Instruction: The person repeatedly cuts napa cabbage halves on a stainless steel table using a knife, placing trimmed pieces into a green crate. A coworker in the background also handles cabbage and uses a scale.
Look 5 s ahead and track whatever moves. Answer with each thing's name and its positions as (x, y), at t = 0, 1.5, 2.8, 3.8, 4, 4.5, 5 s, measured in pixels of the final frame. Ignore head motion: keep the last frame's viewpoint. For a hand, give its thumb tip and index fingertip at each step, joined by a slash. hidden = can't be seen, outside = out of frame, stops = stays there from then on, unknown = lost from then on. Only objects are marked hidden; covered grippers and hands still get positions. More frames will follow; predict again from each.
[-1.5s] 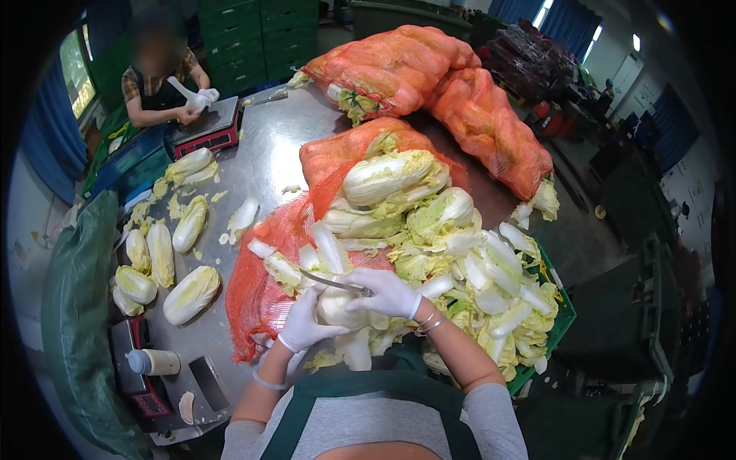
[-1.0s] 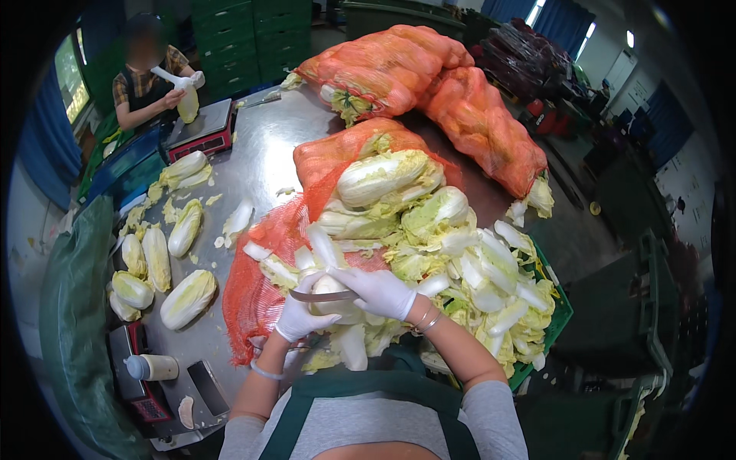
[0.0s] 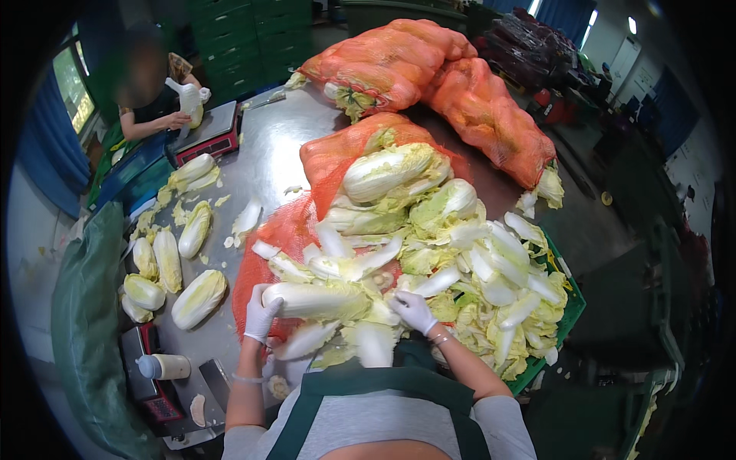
curved knife: hidden hidden hidden hidden (395, 283) (422, 298) (410, 286)
napa cabbage: (315, 301) (331, 259) (395, 282) (171, 188) stops
napa cabbage: (389, 172) (389, 172) (389, 172) (389, 172) (389, 172) (411, 172) (383, 207)
left hand: (286, 302)/(274, 287) (298, 302)/(325, 290) (314, 270)/(349, 266) (241, 214)/(235, 202) (323, 197)/(322, 173) (368, 187)/(375, 150) (346, 217)/(343, 197)
right hand: (387, 304)/(392, 303) (378, 287)/(392, 248) (401, 280)/(379, 281) (413, 294)/(403, 293) (391, 292)/(384, 296) (405, 310)/(390, 309) (413, 306)/(405, 299)

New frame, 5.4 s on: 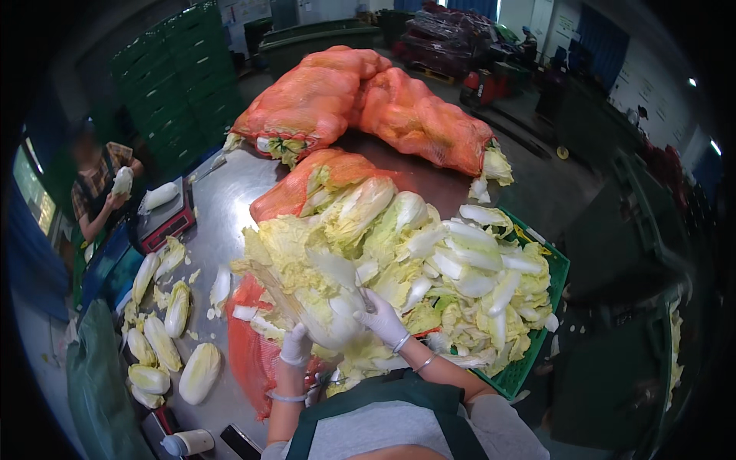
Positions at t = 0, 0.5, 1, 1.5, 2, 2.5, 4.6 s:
curved knife: (370, 302) (353, 294) (374, 277) (317, 311) (343, 287) (328, 312) (360, 302)
napa cabbage: (308, 282) (316, 308) (279, 302) (283, 303) (276, 308) (273, 310) (310, 317)
left hand: (297, 324)/(305, 303) (313, 331)/(317, 317) (264, 319)/(284, 296) (271, 321)/(289, 298) (260, 325)/(283, 299) (273, 322)/(290, 303) (293, 343)/(304, 321)
right hand: (353, 311)/(356, 290) (353, 312)/(356, 292) (375, 297)/(376, 274) (342, 306)/(334, 269) (345, 313)/(335, 295) (326, 321)/(326, 298) (347, 316)/(341, 308)

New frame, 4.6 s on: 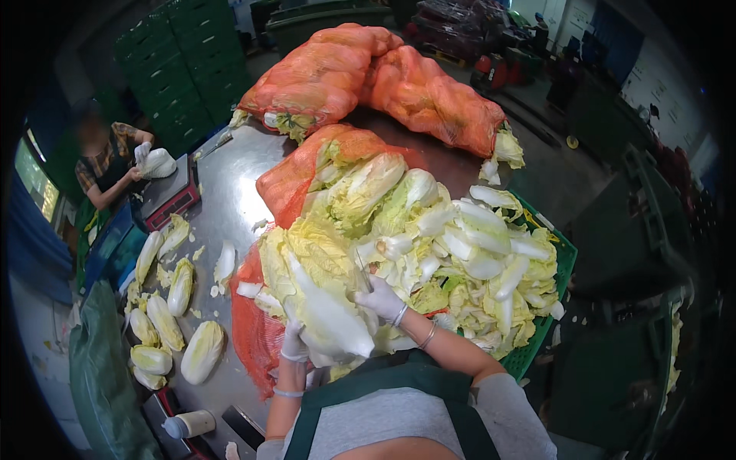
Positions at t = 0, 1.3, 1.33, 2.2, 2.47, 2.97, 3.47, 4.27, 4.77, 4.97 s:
curved knife: (367, 279) (384, 287) (384, 287) (408, 272) (347, 288) (421, 247) (406, 246) (450, 228) (373, 264) (375, 255)
napa cabbage: (316, 293) (306, 272) (312, 269) (308, 273) (304, 270) (317, 291) (310, 295) (333, 311) (329, 288) (327, 289)
left hand: (298, 321)/(309, 298) (297, 293)/(320, 280) (298, 293)/(321, 278) (315, 306)/(312, 282) (328, 306)/(302, 288) (294, 302)/(319, 287) (301, 301)/(331, 292) (314, 314)/(336, 309) (329, 300)/(356, 286) (318, 302)/(346, 290)
right hand: (354, 293)/(348, 285) (395, 303)/(390, 286) (386, 308)/(381, 288) (395, 271)/(382, 271) (344, 311)/(349, 279) (414, 258)/(416, 256) (387, 270)/(387, 260) (430, 242)/(420, 239) (373, 280)/(366, 270) (370, 268)/(362, 267)

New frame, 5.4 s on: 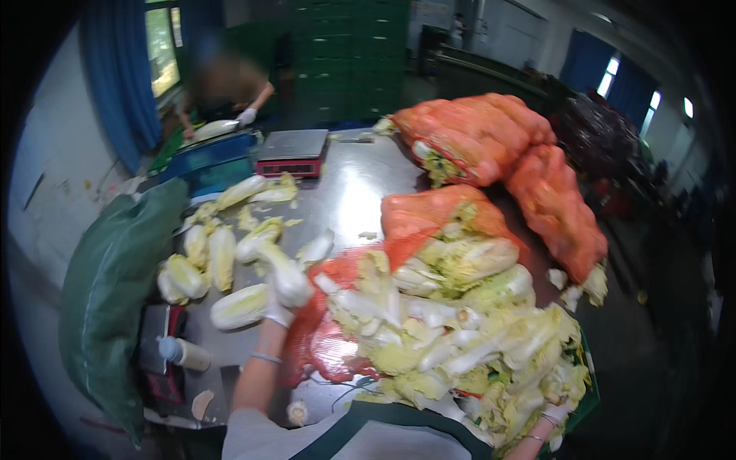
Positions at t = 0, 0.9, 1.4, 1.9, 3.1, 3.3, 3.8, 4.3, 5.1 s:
curved knife: (474, 304) (493, 270) (481, 327) (475, 379) (486, 344) (428, 374) (455, 357) (451, 351) (540, 322)
napa cabbage: (279, 269) (276, 205) stops
napa cabbage: (475, 260) (481, 264) (446, 319) (405, 346) (409, 368) (414, 370) (420, 373) (415, 360) (382, 327)
left hand: (276, 269)/(295, 264) (373, 305)/(380, 304) (403, 314)/(411, 303) (407, 360)/(406, 322) (408, 390)/(414, 350) (414, 389)/(416, 352) (411, 394)/(418, 358) (412, 382)/(404, 335) (355, 328)/(372, 305)
right hand: (573, 394)/(568, 392) (475, 266)/(482, 269) (458, 337)/(456, 319) (455, 386)/(448, 382) (489, 365)/(491, 362) (455, 383)/(457, 381) (472, 363)/(471, 361) (442, 379)/(453, 343) (527, 338)/(545, 326)

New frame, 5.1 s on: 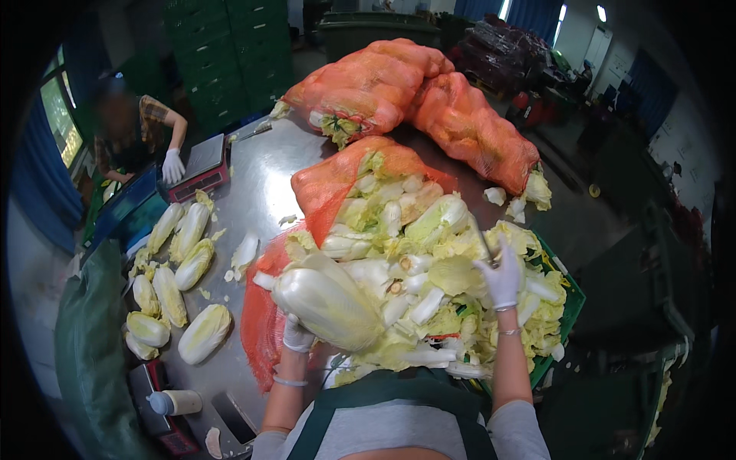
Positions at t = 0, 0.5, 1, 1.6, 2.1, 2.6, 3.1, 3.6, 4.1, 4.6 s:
curved knife: (483, 244) (464, 240) (446, 237) (420, 271) (391, 305) (427, 272) (391, 275) (400, 273) (496, 262) (375, 273)
napa cabbage: (325, 304) (388, 316) (370, 297) (367, 301) (377, 324) (392, 314) (375, 303) (380, 300) (315, 292) (294, 286)
left hand: (298, 315)/(308, 285) (374, 316)/(361, 279) (363, 292)/(341, 266) (361, 326)/(341, 300) (375, 347)/(361, 301) (303, 291)/(292, 276) (396, 336)/(350, 283) (386, 320)/(351, 276) (271, 278)/(296, 252) (254, 281)/(271, 260)
right hand: (475, 263)/(490, 246) (370, 315)/(375, 294) (436, 267)/(444, 256) (372, 291)/(370, 277) (391, 346)/(382, 303) (415, 309)/(408, 281) (373, 322)/(391, 282) (380, 310)/(396, 293) (483, 286)/(491, 268) (373, 306)/(369, 308)

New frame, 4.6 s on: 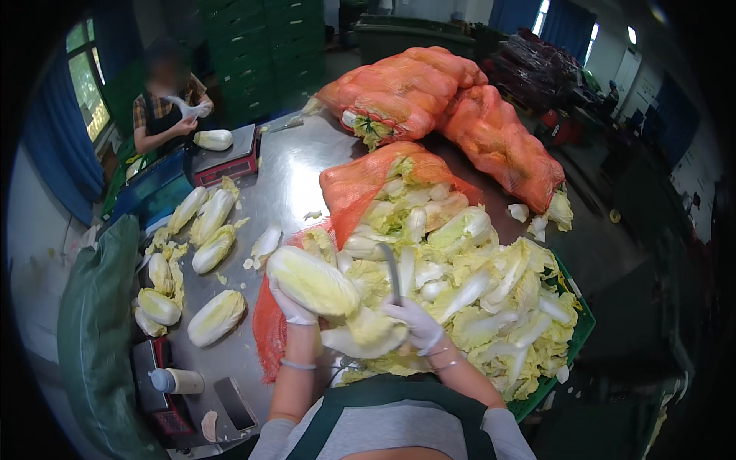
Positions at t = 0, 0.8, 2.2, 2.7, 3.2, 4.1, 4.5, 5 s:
curved knife: (393, 276) hidden (472, 211) (440, 209) (398, 252) (392, 345) (395, 341) (446, 342)
napa cabbage: (313, 282) (208, 278) hidden (211, 278) stops
napa cabbage: (460, 231) (460, 231) (430, 226) (403, 230) (377, 242) hidden hidden hidden
left hand: (271, 273)/(290, 254) (190, 294)/(197, 289) (380, 269)/(384, 253) (389, 252)/(376, 236) (372, 250)/(367, 238) unknown
right hand: (388, 308)/(384, 310) (503, 258)/(502, 254) (454, 226)/(467, 220) (426, 228)/(432, 213) (402, 270)/(403, 243) (422, 350)/(415, 334) (418, 339)/(417, 334) (455, 336)/(453, 333)

